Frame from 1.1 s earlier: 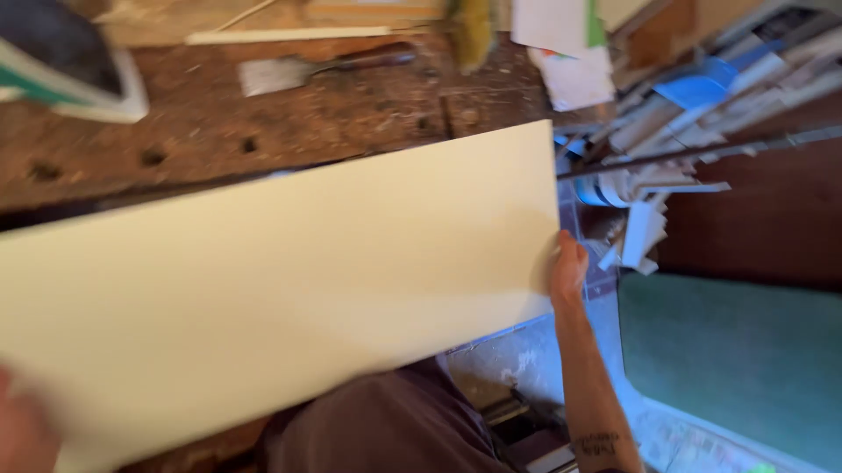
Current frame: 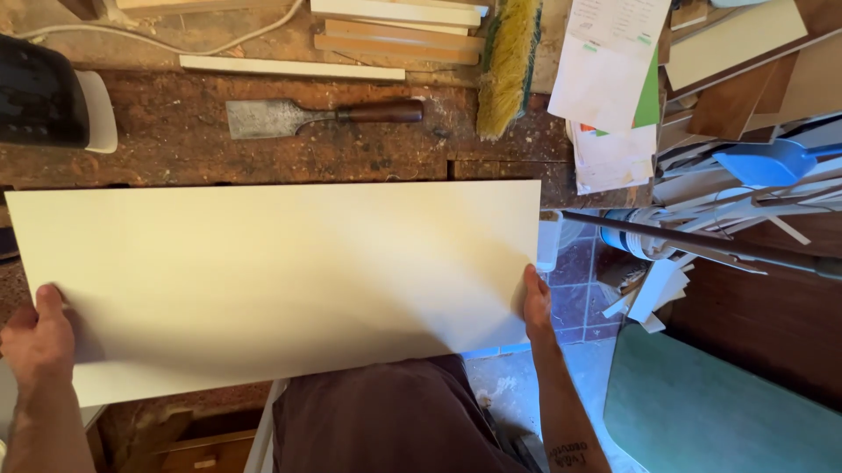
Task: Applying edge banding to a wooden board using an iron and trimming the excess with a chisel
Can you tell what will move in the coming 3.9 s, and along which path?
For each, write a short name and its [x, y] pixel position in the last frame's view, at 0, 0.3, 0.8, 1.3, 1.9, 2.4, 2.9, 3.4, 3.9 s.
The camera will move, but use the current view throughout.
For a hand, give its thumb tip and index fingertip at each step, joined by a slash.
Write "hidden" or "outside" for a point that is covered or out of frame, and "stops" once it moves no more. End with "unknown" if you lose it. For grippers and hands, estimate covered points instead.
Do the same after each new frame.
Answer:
cream rectangular board: [289, 279] [303, 271] [319, 267] [308, 259] [337, 244] [350, 221] [278, 259] [310, 288] [310, 289]
green brush with yellow bristles: [509, 63] [509, 63] [504, 149] [497, 251] [172, 303] outside [97, 351] [494, 412] [477, 170]
left hand: [45, 289]/[54, 308] [306, 222]/[272, 190] [497, 111]/[521, 75] [483, 304]/[467, 262] [154, 418]/[146, 395] outside [158, 428]/[95, 429] [521, 466]/[518, 421] [508, 231]/[496, 184]
right hand: [530, 269]/[526, 269] [532, 258]/[528, 267] [530, 266]/[525, 279] [540, 267]/[529, 266] [539, 263]/[527, 261] [546, 244]/[539, 250] [536, 265]/[527, 263] [543, 266]/[523, 269] [539, 271]/[522, 282]

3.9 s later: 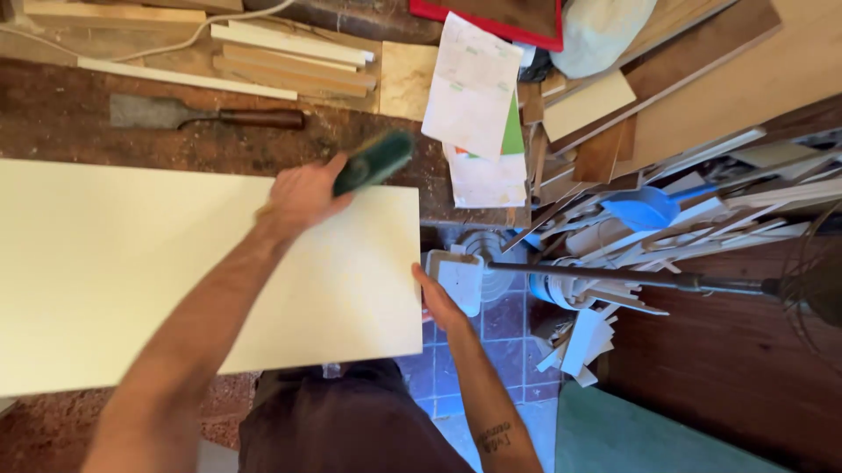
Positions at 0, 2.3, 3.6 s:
cream rectangular board: [164, 269] outside outside
left hand: [353, 199]/[345, 158] outside outside

